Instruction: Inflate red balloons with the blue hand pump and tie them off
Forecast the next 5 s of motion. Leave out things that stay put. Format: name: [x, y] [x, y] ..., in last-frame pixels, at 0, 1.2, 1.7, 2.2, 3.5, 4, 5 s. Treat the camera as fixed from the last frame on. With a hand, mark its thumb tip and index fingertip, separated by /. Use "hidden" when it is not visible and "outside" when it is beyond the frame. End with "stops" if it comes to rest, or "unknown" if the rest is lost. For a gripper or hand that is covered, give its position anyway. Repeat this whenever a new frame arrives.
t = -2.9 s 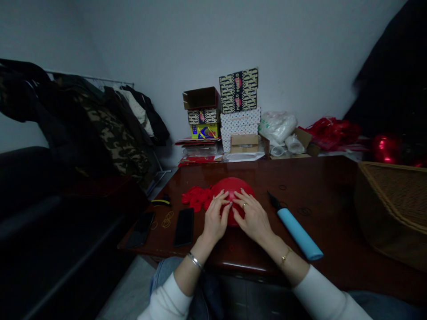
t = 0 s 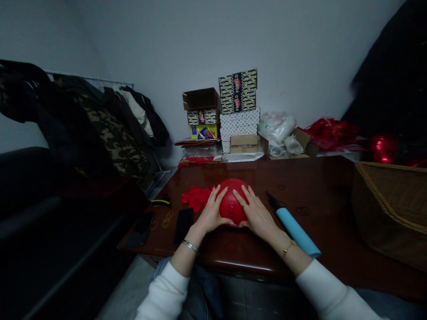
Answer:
left hand: [233, 225]/[227, 189] [234, 222]/[226, 188] [232, 209]/[234, 193] [230, 204]/[234, 193] [232, 202]/[236, 193] [231, 203]/[236, 194] [237, 221]/[226, 186]
right hand: [244, 222]/[236, 192] [237, 210]/[231, 204] [239, 209]/[234, 206] [241, 208]/[233, 203] [240, 208]/[232, 202] [242, 203]/[236, 201] [243, 217]/[246, 186]

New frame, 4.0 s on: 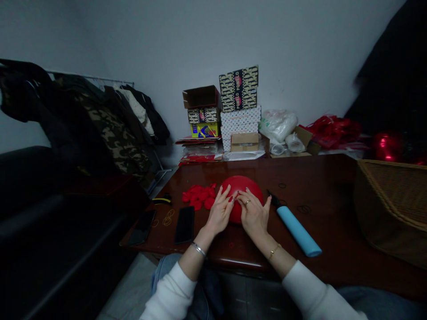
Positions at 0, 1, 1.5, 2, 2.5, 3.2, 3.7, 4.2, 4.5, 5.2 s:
large inflated red balloon: [240, 197] [237, 197] [238, 193] [253, 183] [287, 174] [364, 160] outside outside outside outside
left hand: [232, 202]/[237, 193] [238, 219]/[227, 185] [234, 212]/[230, 184] [245, 203]/[244, 175] [274, 193]/[276, 163] unknown
right hand: [243, 202]/[236, 199] [243, 215]/[247, 184] [243, 209]/[248, 183] unknown

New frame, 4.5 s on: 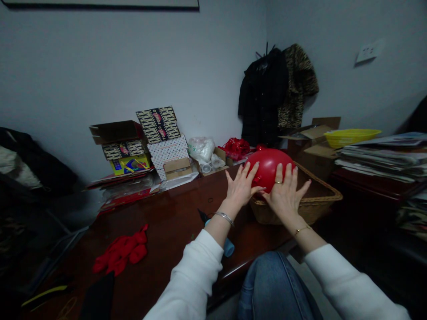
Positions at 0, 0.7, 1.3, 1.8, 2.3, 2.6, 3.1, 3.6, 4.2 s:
large inflated red balloon: [270, 171] [290, 182] [281, 179] stops
small red balloon: hidden hidden hidden hidden hidden hidden hidden [141, 233] [159, 235]
left hand: [262, 188]/[259, 164] [254, 191]/[247, 170] unknown
right hand: [261, 187]/[281, 166] [261, 188]/[279, 169] [240, 190]/[253, 171] [202, 212]/[208, 193] [176, 236]/[177, 217] [172, 242]/[172, 223] [174, 243]/[174, 225] [174, 243]/[174, 225] [181, 242]/[180, 225]

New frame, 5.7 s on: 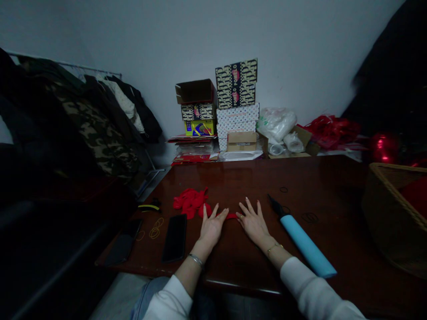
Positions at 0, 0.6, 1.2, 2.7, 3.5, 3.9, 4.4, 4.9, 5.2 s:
small red balloon: [229, 216] [230, 218] [234, 217] [229, 219] [224, 203] [226, 200] [228, 201] [228, 206] [231, 204]
blue hand pump: [304, 242] [304, 242] [304, 242] [302, 238] [291, 236] [275, 243] [272, 242] stops
left hand: [220, 221]/[229, 210] [224, 222]/[230, 210] [234, 227]/[234, 211] [229, 214]/[231, 210] [222, 197]/[226, 194] [224, 194]/[228, 191] [226, 196]/[232, 194] [233, 199]/[240, 200] [229, 197]/[238, 197]
right hand: [238, 218]/[236, 214] [244, 218]/[243, 218] [244, 213]/[245, 212] [290, 237]/[290, 219] [291, 239]/[286, 218] [279, 249]/[269, 226] [276, 249]/[267, 226] stops

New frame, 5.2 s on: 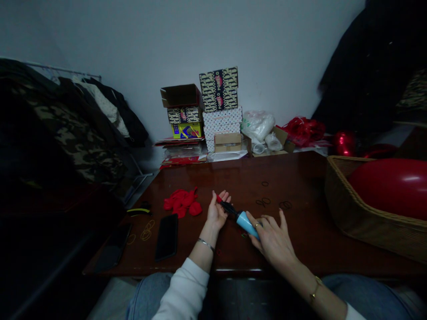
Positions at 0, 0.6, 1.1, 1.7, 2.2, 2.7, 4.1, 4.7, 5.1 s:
small red balloon: [218, 199] [212, 202] [212, 203] [209, 200] [204, 192] [206, 181] [205, 184] [214, 184] [210, 186]
blue hand pump: [252, 227] [250, 228] [248, 228] [243, 227] [245, 223] [256, 219] [254, 220] [253, 220] [252, 233]
left hand: [216, 193]/[224, 192] [214, 194]/[223, 195] [215, 195]/[223, 197] [213, 191]/[219, 198] [208, 185]/[213, 191] [214, 181]/[220, 186] [215, 184]/[219, 190] [225, 187]/[228, 192] [220, 189]/[223, 196]
right hand: [254, 232]/[248, 213] [251, 231]/[246, 213] [250, 233]/[245, 214] [249, 237]/[242, 213] [253, 233]/[244, 212] [262, 228]/[254, 208] [259, 229]/[253, 210] [257, 229]/[251, 209] [258, 244]/[247, 219]

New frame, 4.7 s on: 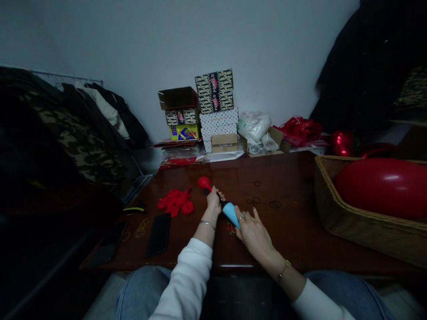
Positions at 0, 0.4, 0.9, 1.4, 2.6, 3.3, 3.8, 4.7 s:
small red balloon: [204, 183] [200, 186] [191, 189] [197, 189] [196, 190] [200, 194] [190, 191] [192, 192]
blue hand pump: [236, 218] [233, 229] [221, 226] [232, 234] [225, 230] [232, 238] [227, 236] [227, 232]
left hand: [214, 186]/[217, 191] [209, 188]/[212, 195] [204, 190]/[206, 196] [209, 192]/[211, 198] [207, 191]/[211, 199] [210, 196]/[213, 203] [202, 191]/[205, 198] [204, 194]/[208, 201]
right hand: [240, 226]/[236, 208] [239, 240]/[230, 217] [227, 239]/[220, 214] [239, 249]/[231, 222] [232, 245]/[226, 218] [240, 254]/[231, 225] [238, 252]/[230, 225] [231, 244]/[228, 220]

